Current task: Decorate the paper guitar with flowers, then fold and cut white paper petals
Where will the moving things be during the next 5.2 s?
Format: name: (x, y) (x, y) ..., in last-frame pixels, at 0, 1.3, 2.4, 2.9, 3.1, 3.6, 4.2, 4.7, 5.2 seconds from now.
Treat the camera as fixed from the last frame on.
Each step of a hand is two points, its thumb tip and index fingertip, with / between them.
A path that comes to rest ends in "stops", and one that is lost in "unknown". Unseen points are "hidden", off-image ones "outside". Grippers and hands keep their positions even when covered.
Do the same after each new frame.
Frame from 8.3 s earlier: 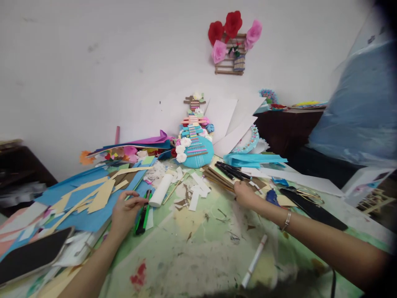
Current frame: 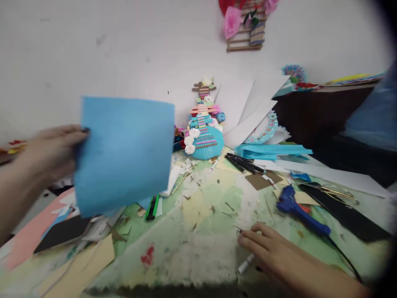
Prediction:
white tissue paper roll: (172, 180) (172, 180) (172, 180) (172, 180) (171, 179) (170, 176) (169, 172) (213, 187) (227, 181)
white marker pen: (249, 261) (271, 162) (214, 159) (222, 164) stops
right hand: (260, 256)/(239, 246) (273, 179)/(272, 177) (220, 162)/(217, 156) (216, 184)/(214, 176) (217, 182)/(216, 173) (226, 177)/(227, 170) (225, 176)/(222, 171) (209, 184)/(209, 183) (222, 177)/(221, 174)

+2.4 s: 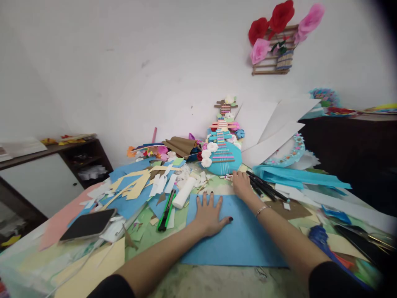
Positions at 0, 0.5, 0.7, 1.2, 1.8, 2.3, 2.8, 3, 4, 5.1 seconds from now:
light blue paper sheet: (231, 231) (231, 231) (231, 231) (231, 231) (231, 231) (231, 231) (224, 229) (221, 225) (226, 225) (226, 225)
white tissue paper roll: (184, 192) (184, 192) (184, 191) (184, 187) (183, 183) (228, 209) (244, 204) (241, 204) (217, 207) (238, 211)
white marker pen: (231, 177) (239, 184) stops
left hand: (232, 218)/(222, 197) (205, 189)/(203, 186) (195, 184)/(195, 185) (191, 181)/(191, 176) (181, 190)/(176, 191) (221, 205)/(225, 212) (198, 198)/(197, 195) (193, 192)/(194, 191) (219, 202)/(219, 200) (203, 202)/(201, 192)
right hand: (236, 181)/(233, 173) (230, 204)/(228, 195) (231, 203)/(231, 192) (241, 198)/(242, 191) (240, 197)/(237, 191) (225, 205)/(225, 203) (239, 199)/(238, 195) (238, 198)/(235, 194) (233, 220)/(215, 210) (231, 207)/(242, 191)

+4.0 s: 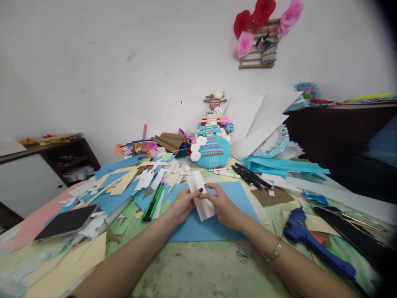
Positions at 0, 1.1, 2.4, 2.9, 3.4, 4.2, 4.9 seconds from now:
white tissue paper roll: (202, 195) (225, 200) (232, 192) (235, 193) (230, 201) (231, 196) (239, 184)
stack of white tissue sheets: hidden (202, 207) (211, 205) stops
left hand: (204, 191)/(204, 190) (190, 193)/(188, 184) (217, 216)/(207, 192) (211, 195)/(207, 184) (205, 194)/(202, 185) (194, 193)/(188, 183) (216, 203)/(210, 188)
right hand: (218, 208)/(199, 198) (218, 197)/(229, 181) (237, 190)/(235, 173) (228, 185)/(231, 171) (220, 191)/(218, 186) (225, 194)/(229, 182) (233, 181)/(243, 166)

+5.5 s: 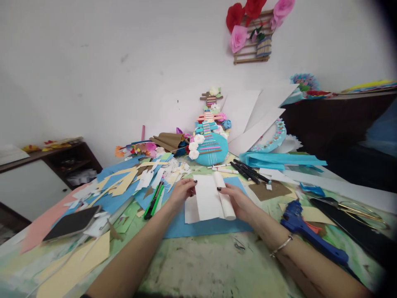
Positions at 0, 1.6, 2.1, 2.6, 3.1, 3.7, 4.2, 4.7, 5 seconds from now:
white tissue paper roll: (224, 195) (239, 181) (225, 195) (236, 191) (229, 182) (224, 192) (234, 191) (237, 191) (237, 189)
stack of white tissue sheets: (192, 210) (192, 210) (192, 210) (206, 202) stops
left hand: (198, 183)/(194, 187) (211, 189)/(211, 184) (203, 183)/(200, 191) (188, 190)/(181, 192) (215, 202)/(209, 187) (208, 184)/(211, 189) (190, 188)/(187, 191) (204, 193)/(203, 181) (208, 198)/(208, 184)
right hand: (218, 190)/(216, 184) (231, 177)/(234, 171) (219, 190)/(214, 183) (229, 191)/(230, 183) (234, 191)/(232, 174) (217, 188)/(217, 182) (227, 189)/(227, 181) (232, 190)/(232, 174) (234, 189)/(234, 171)

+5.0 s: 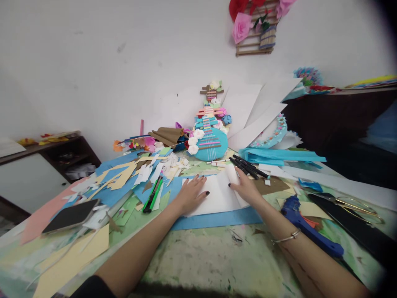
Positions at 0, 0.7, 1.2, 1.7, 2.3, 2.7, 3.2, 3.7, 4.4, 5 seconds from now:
white tissue paper roll: (236, 185) (230, 176) (273, 161) (222, 190) (234, 187) (231, 188) (229, 186) (228, 177) (235, 195) (234, 184)
stack of white tissue sheets: (207, 196) (207, 196) (207, 196) (207, 196) (207, 196) (207, 196) (207, 196) (207, 196) (203, 196) (199, 195)
left hand: (207, 192)/(207, 179) (211, 199)/(212, 183) (212, 199)/(212, 183) (207, 184)/(202, 171) (189, 184)/(185, 170) (186, 192)/(184, 177) (218, 201)/(213, 182) (217, 200)/(213, 184) (191, 185)/(186, 188) (193, 178)/(188, 176)
right hand: (232, 184)/(234, 167) (238, 182)/(232, 163) (266, 167)/(277, 148) (216, 184)/(214, 173) (228, 185)/(230, 176) (227, 186)/(229, 176) (228, 187)/(228, 179) (229, 179)/(232, 162) (235, 196)/(231, 187) (229, 186)/(231, 173)

